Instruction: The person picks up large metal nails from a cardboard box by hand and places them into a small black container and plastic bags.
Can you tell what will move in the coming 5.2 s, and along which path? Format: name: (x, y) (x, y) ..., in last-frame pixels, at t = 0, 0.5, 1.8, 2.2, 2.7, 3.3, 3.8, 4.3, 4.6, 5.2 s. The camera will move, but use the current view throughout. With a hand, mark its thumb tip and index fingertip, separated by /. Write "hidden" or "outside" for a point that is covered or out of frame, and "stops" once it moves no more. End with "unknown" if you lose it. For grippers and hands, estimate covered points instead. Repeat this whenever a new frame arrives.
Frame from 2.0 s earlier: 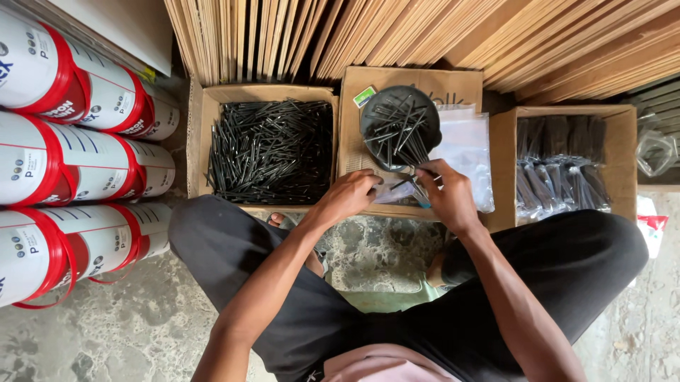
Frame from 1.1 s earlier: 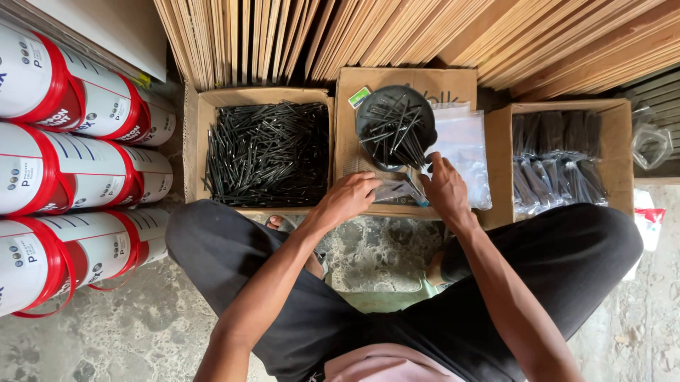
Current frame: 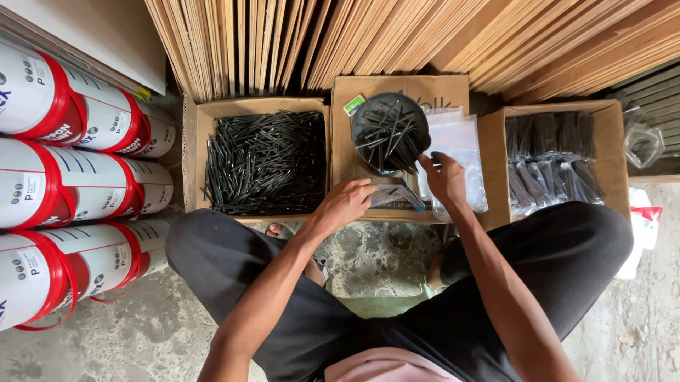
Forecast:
long black nail: (419, 152) (433, 139) hidden hidden hidden hidden hidden hidden hidden hidden
long black nail: hidden hidden (412, 156) (435, 149) (398, 184) hidden hidden hidden hidden hidden
long black nail: hidden hidden hidden hidden hidden (407, 162) (428, 155) (407, 169) (391, 181) hidden
right hand: (421, 158)/(429, 158) (447, 148)/(445, 152) (419, 166)/(419, 168) (449, 144)/(447, 145) (409, 178)/(405, 173) (420, 169)/(417, 172) (439, 155)/(436, 153) (427, 156)/(427, 154) (400, 178)/(402, 177) (404, 192)/(400, 179)

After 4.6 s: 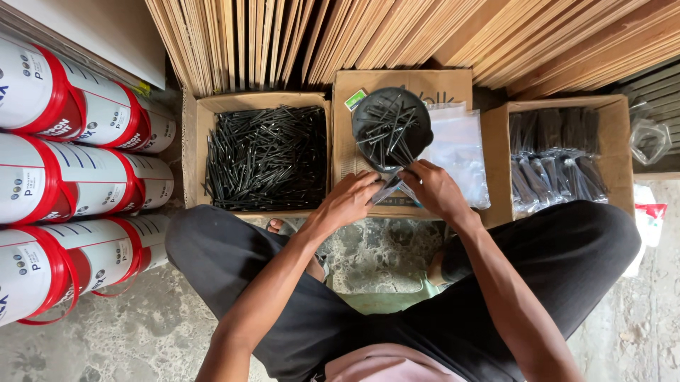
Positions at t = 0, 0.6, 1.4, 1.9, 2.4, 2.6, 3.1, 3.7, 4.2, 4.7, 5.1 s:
long black nail: hidden hidden (410, 158) (432, 149) (397, 175) hidden hidden hidden hidden hidden hidden
long black nail: hidden hidden hidden hidden hidden hidden (410, 157) (421, 162) (398, 174) hidden hidden
right hand: (402, 175)/(404, 173) (405, 189)/(402, 175) (416, 170)/(415, 171) (453, 143)/(451, 140) (413, 174)/(409, 170) (424, 169)/(420, 163) (418, 169)/(419, 170) (445, 149)/(440, 150) (415, 167)/(411, 166) (402, 176)/(397, 164) (400, 176)/(395, 165)

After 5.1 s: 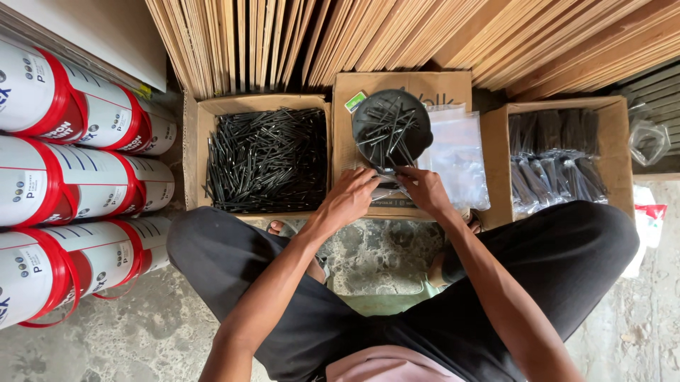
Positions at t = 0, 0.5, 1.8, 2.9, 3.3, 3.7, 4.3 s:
long black nail: (403, 158) (420, 155) hidden hidden hidden hidden hidden
long black nail: hidden hidden hidden hidden (409, 158) (425, 150) (399, 170)
right hand: (400, 177)/(395, 167) (422, 152)/(421, 149) (403, 167)/(403, 155) (426, 160)/(438, 140) (414, 168)/(425, 158) (441, 148)/(438, 145) (420, 159)/(418, 159)

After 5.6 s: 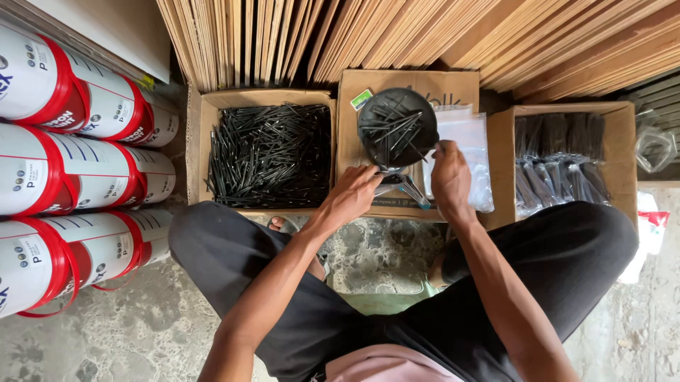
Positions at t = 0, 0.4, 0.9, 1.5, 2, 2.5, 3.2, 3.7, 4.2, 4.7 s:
long black nail: (421, 154) (422, 159) (404, 170) hidden hidden hidden hidden hidden hidden hidden
long black nail: hidden hidden hidden hidden hidden hidden hidden hidden (423, 148) (397, 172)
right hand: (441, 147)/(435, 150) (443, 146)/(437, 153) (424, 157)/(421, 163) (424, 167)/(423, 148) (437, 150)/(432, 147) (436, 147)/(430, 150) (398, 162)/(400, 163) (394, 164)/(394, 161) (438, 138)/(435, 136) (412, 162)/(411, 160)

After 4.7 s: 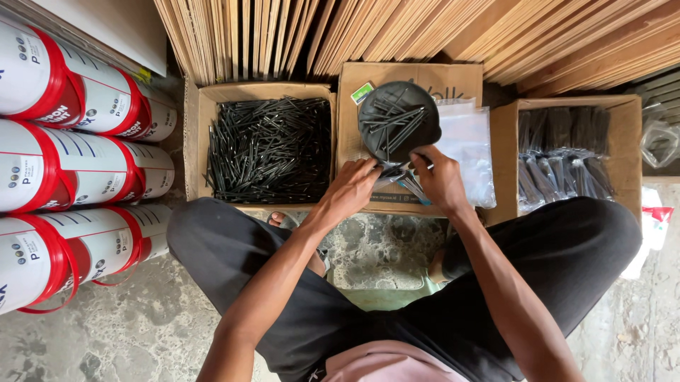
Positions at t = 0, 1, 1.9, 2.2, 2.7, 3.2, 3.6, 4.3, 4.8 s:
long black nail: hidden hidden hidden hidden hidden (425, 127) (403, 168) hidden hidden
right hand: (415, 156)/(413, 154) (394, 162)/(394, 151) (423, 183)/(420, 163) (423, 176)/(422, 163) (377, 145)/(377, 144) (430, 129)/(428, 126) (417, 164)/(415, 160) (425, 132)/(422, 124) (421, 129)/(421, 124)

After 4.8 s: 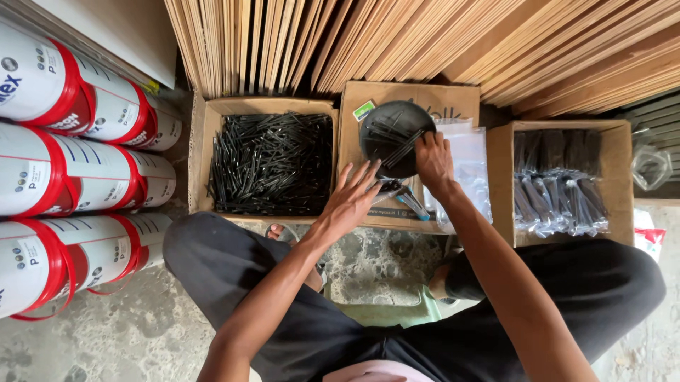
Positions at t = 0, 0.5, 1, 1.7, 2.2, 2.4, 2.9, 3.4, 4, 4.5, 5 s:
long black nail: (410, 141) (433, 168) (405, 182) hidden hidden hidden hidden hidden hidden hidden hidden
long black nail: hidden hidden hidden hidden (419, 169) (406, 184) hidden hidden hidden hidden hidden
long black nail: hidden hidden hidden hidden hidden hidden hidden hidden hidden (398, 153) (412, 184)
right hand: (419, 149)/(419, 144) (451, 167)/(447, 163) (415, 187)/(409, 179) (409, 150)/(426, 142) (423, 162)/(430, 157) (417, 177)/(422, 174) (413, 180)/(411, 171) (408, 157)/(398, 150) (406, 156)/(402, 156) (404, 149)/(402, 150) (422, 190)/(419, 182)

